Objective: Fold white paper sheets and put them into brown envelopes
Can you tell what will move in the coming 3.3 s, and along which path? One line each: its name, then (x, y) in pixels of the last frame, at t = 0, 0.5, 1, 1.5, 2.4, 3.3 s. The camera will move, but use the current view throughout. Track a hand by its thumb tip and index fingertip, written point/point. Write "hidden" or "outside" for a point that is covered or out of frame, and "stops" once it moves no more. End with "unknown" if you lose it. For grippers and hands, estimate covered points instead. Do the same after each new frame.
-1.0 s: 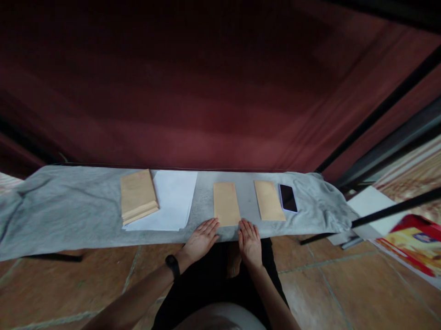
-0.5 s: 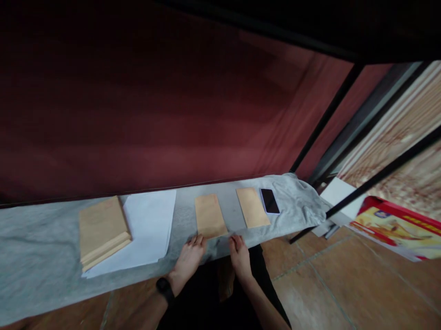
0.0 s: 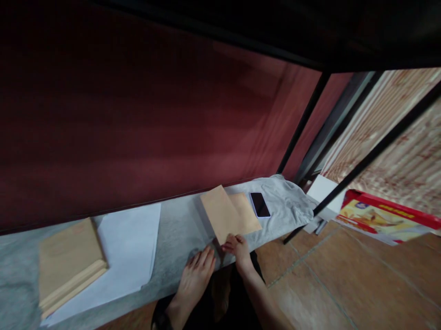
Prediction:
brown envelope: (222, 214) (244, 213) stops
white paper sheet: (124, 255) (124, 255) (124, 255) (120, 254) (121, 256) (188, 238)
left hand: (203, 266)/(214, 258) (196, 279)/(205, 268) (155, 275)/(141, 268) (140, 281)/(146, 274) (154, 268)/(159, 266) (201, 268)/(197, 254)
right hand: (228, 234)/(231, 242) (248, 225)/(249, 233) (242, 237)/(240, 242) (234, 246)/(232, 245) (230, 248)/(228, 246) (215, 245)/(213, 242)

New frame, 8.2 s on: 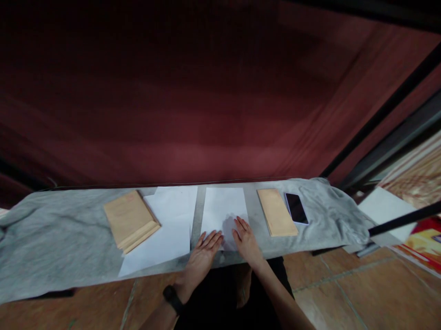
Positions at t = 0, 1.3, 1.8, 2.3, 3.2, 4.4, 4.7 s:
left hand: (209, 250)/(225, 239) (222, 227)/(214, 213) (218, 220)/(216, 208) (219, 199)/(217, 190) (211, 200)/(211, 190) (213, 241)/(208, 227) (223, 244)/(223, 227)
right hand: (235, 232)/(233, 220) (238, 225)/(243, 212) (236, 216)/(238, 207) (224, 196)/(224, 190) (237, 197)/(239, 190) (248, 233)/(251, 219) (233, 238)/(233, 223)

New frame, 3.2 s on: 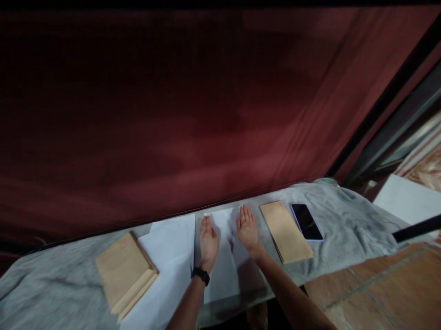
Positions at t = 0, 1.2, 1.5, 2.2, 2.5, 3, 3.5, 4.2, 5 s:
left hand: (211, 230)/(209, 217) (218, 283)/(211, 265) (231, 285)/(227, 263) (225, 297)/(215, 276) (221, 302)/(211, 280) (234, 280)/(233, 259) (225, 276)/(217, 259) (227, 244)/(227, 228) (223, 226)/(220, 215)
right hand: (238, 221)/(240, 211) (257, 264)/(258, 246) (240, 276)/(239, 256) (254, 284)/(253, 262) (261, 284)/(261, 262) (235, 277)/(233, 259) (244, 271)/(247, 252) (230, 245)/(231, 233) (229, 222)/(230, 212)

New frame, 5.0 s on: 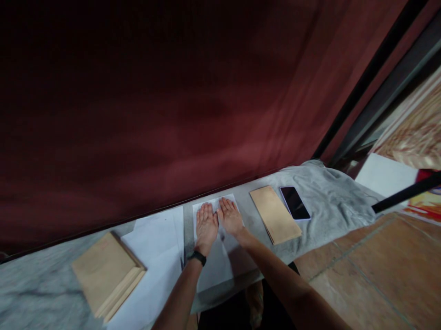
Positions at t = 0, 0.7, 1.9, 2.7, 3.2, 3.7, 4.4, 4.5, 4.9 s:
left hand: (213, 216)/(209, 206) (206, 213)/(198, 205) (217, 255)/(213, 238) (215, 267)/(205, 251) (216, 280)/(210, 260) (228, 294)/(226, 270) (221, 303)/(211, 280) (220, 304)/(209, 281) (233, 288)/(225, 265)
right hand: (219, 211)/(220, 202) (223, 207)/(228, 196) (220, 249)/(220, 232) (240, 250)/(241, 232) (249, 259)/(248, 241) (237, 285)/(233, 264) (257, 280)/(254, 258) stops

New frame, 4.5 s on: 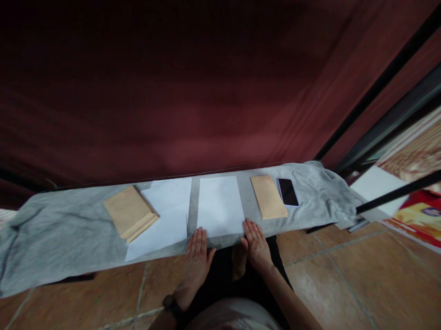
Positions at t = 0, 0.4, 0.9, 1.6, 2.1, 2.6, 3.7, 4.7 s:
left hand: (211, 249)/(206, 232) (223, 240)/(220, 224) (215, 221)/(210, 211) (206, 225)/(202, 214) (195, 225)/(201, 223) (205, 220)/(205, 223) (222, 217)/(223, 206) (218, 205)/(217, 194)
right hand: (243, 239)/(244, 224) (243, 240)/(244, 224) (245, 239)/(244, 224) (250, 237)/(242, 222) (251, 225)/(245, 221) (246, 216)/(246, 218) (236, 216)/(236, 206) (224, 205)/(227, 195)

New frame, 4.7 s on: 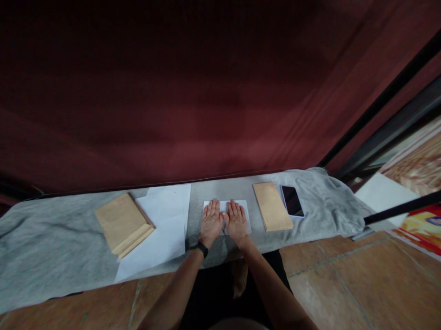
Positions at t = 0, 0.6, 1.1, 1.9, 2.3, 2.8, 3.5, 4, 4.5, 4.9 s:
left hand: (219, 215)/(218, 203) (216, 218)/(210, 207) (216, 230)/(209, 218) (235, 245)/(234, 228) (228, 246)/(232, 229) (218, 245)/(213, 229) (221, 237)/(217, 222) (221, 231)/(221, 217) (217, 229)/(211, 216) (214, 229)/(204, 218)
right hand: (225, 215)/(229, 204) (235, 218)/(243, 206) (241, 226)/(247, 213) (250, 233)/(252, 218) (229, 241)/(230, 227) (240, 242)/(244, 226) (238, 236)/(240, 222) (227, 230)/(229, 218) (234, 228)/(239, 215) (241, 229)/(247, 216)

